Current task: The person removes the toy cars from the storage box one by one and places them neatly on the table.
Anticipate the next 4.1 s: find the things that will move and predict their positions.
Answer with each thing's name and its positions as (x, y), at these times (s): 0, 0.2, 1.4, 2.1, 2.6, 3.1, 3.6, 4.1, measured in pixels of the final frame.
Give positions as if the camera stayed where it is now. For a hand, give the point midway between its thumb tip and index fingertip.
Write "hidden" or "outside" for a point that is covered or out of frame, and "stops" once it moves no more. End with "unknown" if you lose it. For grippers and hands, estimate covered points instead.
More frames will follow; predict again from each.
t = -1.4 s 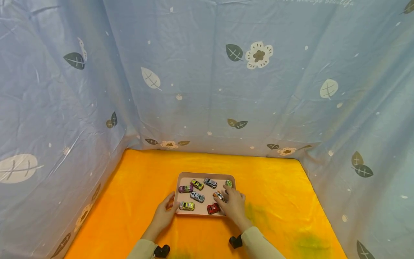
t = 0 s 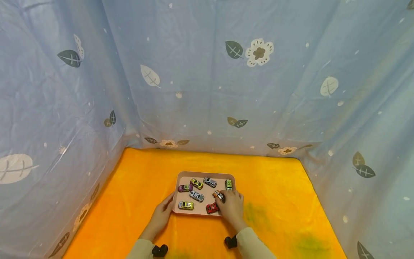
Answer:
white and orange toy car: (219, 196) (219, 195) (248, 182) stops
right hand: (218, 197) (219, 196) (249, 182) (254, 182) (253, 182) (256, 180) (240, 180) (222, 193)

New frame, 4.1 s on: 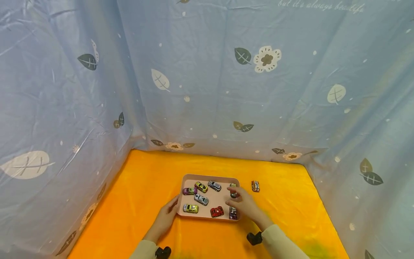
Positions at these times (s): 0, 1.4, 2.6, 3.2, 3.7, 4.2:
red toy car: (217, 212) (216, 212) (226, 194) (244, 187) (263, 191) (268, 186)
right hand: (227, 196) (216, 209) (225, 198) (244, 190) (263, 192) (270, 187)

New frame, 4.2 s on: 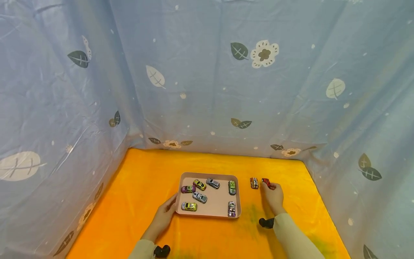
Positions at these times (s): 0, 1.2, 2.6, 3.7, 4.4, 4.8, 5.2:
white and purple toy car: (232, 209) (232, 209) (231, 209) (230, 206) (240, 192) (247, 190) (263, 191)
right hand: (268, 184) (267, 185) (231, 202) (228, 207) (239, 192) (246, 190) (262, 191)

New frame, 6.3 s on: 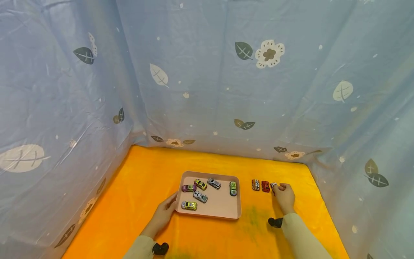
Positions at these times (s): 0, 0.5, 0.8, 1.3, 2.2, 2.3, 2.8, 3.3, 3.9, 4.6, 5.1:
right hand: (280, 186) (280, 191) (278, 190) (278, 191) (277, 186) (271, 185) (245, 184) (234, 185) (230, 187) stops

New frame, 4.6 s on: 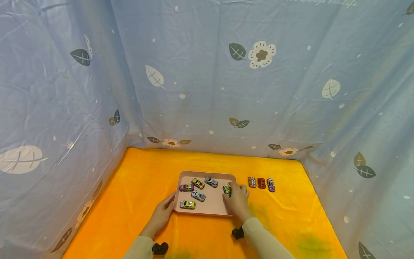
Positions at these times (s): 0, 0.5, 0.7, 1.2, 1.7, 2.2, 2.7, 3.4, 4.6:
green toy car: (227, 190) (227, 188) (231, 185) (246, 184) (265, 190) (281, 190) (284, 185) (281, 185) (280, 185)
right hand: (227, 189) (227, 188) (230, 184) (246, 184) (265, 189) (282, 191) (286, 187) (285, 189) (283, 190)

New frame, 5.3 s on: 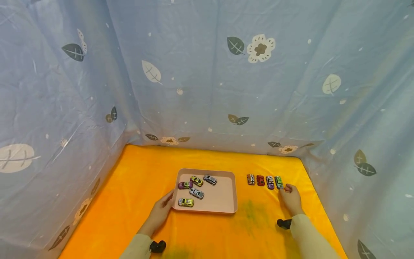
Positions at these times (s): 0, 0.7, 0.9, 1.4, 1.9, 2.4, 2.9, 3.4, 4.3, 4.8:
pale blue and silver toy car: (197, 193) (197, 193) (197, 193) (197, 193) (197, 193) (197, 192) (197, 192) (197, 193) (198, 193) (220, 178)
right hand: (286, 188) (263, 178) (249, 176) (221, 181) (203, 191) (200, 195) (200, 196) (200, 197) (202, 196) (221, 183)

